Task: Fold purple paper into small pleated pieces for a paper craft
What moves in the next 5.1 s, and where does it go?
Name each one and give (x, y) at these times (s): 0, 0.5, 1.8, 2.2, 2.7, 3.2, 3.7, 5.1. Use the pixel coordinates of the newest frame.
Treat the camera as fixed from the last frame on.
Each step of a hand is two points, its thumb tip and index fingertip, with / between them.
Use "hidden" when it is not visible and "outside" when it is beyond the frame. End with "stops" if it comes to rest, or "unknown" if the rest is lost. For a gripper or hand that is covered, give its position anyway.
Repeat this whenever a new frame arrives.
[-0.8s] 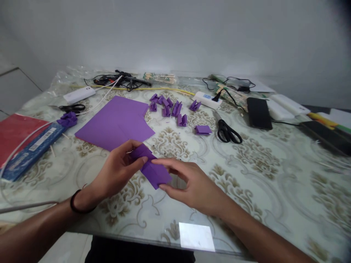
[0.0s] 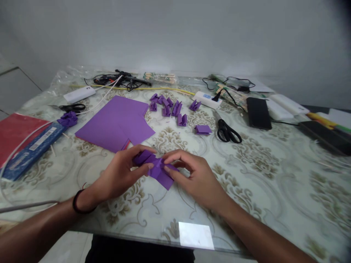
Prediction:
folded purple paper: (157, 168) (161, 175) (155, 167) (159, 166) (164, 169) (173, 178) (172, 174) (162, 178)
left hand: (152, 164)/(155, 154) (154, 170)/(161, 165) (149, 164)/(158, 155) (149, 165)/(154, 159) (155, 170)/(154, 162) (160, 180)/(159, 173) (162, 180)/(169, 168) (149, 169)/(157, 166)
right hand: (166, 166)/(164, 165) (165, 167)/(164, 167) (160, 175)/(157, 177) (163, 176)/(158, 178) (167, 172)/(176, 149) (165, 180)/(168, 161) (165, 170)/(164, 163) (165, 169)/(163, 165)

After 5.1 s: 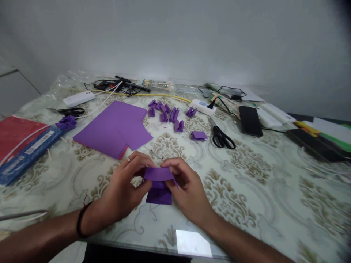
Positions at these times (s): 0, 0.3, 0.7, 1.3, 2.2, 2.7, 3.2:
folded purple paper: (160, 183) (158, 186) (155, 188) (151, 183) (156, 186) (156, 181) (156, 180)
left hand: (147, 174)/(155, 171) (145, 175)/(153, 175) (142, 179)/(147, 173) (145, 169)/(151, 165) (147, 174)/(163, 162) (155, 170)/(158, 168) (154, 168)/(155, 172)
right hand: (162, 174)/(161, 170) (160, 180)/(163, 173) (158, 187)/(164, 174) (157, 185)/(164, 173) (160, 174)/(159, 173) (160, 174)/(161, 169) (162, 169)/(161, 171)

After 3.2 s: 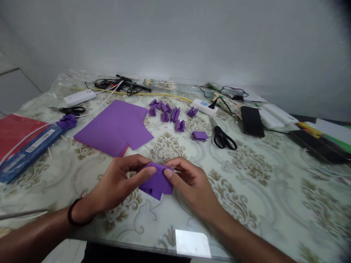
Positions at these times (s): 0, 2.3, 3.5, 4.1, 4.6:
folded purple paper: (156, 180) (157, 177) (160, 180) (159, 182) (156, 207)
left hand: (154, 168)/(156, 172) (151, 165)/(149, 174) (155, 175)/(156, 170) (153, 167)/(153, 170) (137, 155)/(136, 151)
right hand: (163, 169)/(161, 171) (160, 170)/(162, 174) (163, 168)/(164, 173) (162, 169)/(162, 173) (155, 189)/(157, 196)

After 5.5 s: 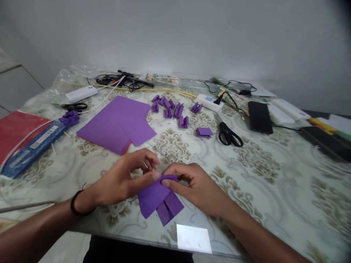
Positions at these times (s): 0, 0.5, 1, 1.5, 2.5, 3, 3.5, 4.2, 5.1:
folded purple paper: (159, 199) (158, 192) (156, 187) (161, 175) (160, 187) (161, 180) (162, 176) (167, 181) (163, 184)
left hand: (158, 173)/(160, 170) (159, 173)/(158, 180) (158, 169)/(155, 176) (159, 170)/(153, 174) (159, 170)/(153, 184) (157, 167)/(160, 170) (158, 165)/(136, 175) (157, 172)/(154, 173) (155, 167)/(160, 165)
right hand: (160, 180)/(161, 185) (163, 172)/(166, 183) (164, 170)/(166, 177) (165, 166)/(167, 173) (162, 170)/(163, 178) (165, 166)/(165, 176) (168, 162)/(167, 171) (164, 167)/(166, 174) (166, 170)/(164, 169)

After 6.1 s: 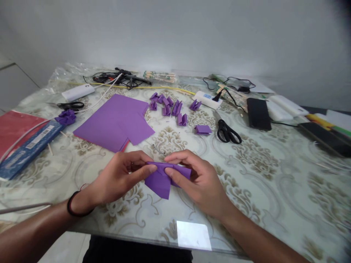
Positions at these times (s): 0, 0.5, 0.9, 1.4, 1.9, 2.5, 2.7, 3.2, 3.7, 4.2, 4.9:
folded purple paper: (163, 178) (161, 180) (161, 187) (160, 180) (159, 184) (157, 189) (154, 171) (158, 167) (163, 158) stops
left hand: (156, 167)/(155, 173) (154, 165)/(153, 176) (158, 172)/(155, 181) (156, 169)/(158, 169) (157, 171)/(155, 177) (156, 173)/(157, 183) (151, 158)/(151, 163) (154, 166)/(159, 166) (157, 173)/(159, 172) (156, 168)/(154, 169) (158, 168)/(151, 171)
right hand: (165, 168)/(163, 163) (162, 168)/(168, 182) (158, 171)/(162, 183) (161, 171)/(165, 181) (161, 172)/(165, 185) (160, 174)/(163, 186) (166, 167)/(162, 156) (158, 180)/(157, 183) (163, 170)/(163, 170) (163, 164)/(163, 166) (162, 165)/(171, 172)

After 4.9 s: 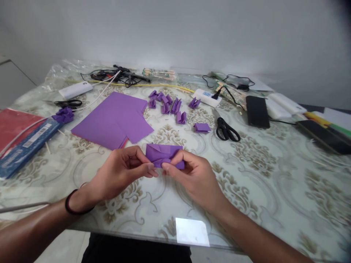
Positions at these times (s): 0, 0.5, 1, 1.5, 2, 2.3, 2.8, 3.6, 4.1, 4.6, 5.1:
folded purple paper: (164, 156) (163, 151) (167, 156) (168, 154) (165, 153) (159, 166) (153, 168) (154, 171) (155, 174) (158, 156) (167, 167)
left hand: (157, 166)/(150, 169) (155, 160)/(147, 163) (156, 166)/(148, 168) (158, 166)/(147, 164) (159, 170)/(150, 145) (155, 164)/(151, 170) (158, 167)/(154, 173) (157, 168)/(147, 178) (158, 170)/(147, 181) (157, 165)/(154, 171) (158, 169)/(155, 178)
right hand: (161, 163)/(170, 170) (158, 168)/(163, 145) (152, 172)/(157, 171) (158, 163)/(165, 178) (157, 162)/(162, 174) (155, 176)/(162, 180) (158, 169)/(163, 176) (159, 168)/(165, 176) (158, 167)/(164, 175) (162, 160)/(169, 170) (160, 165)/(160, 169)

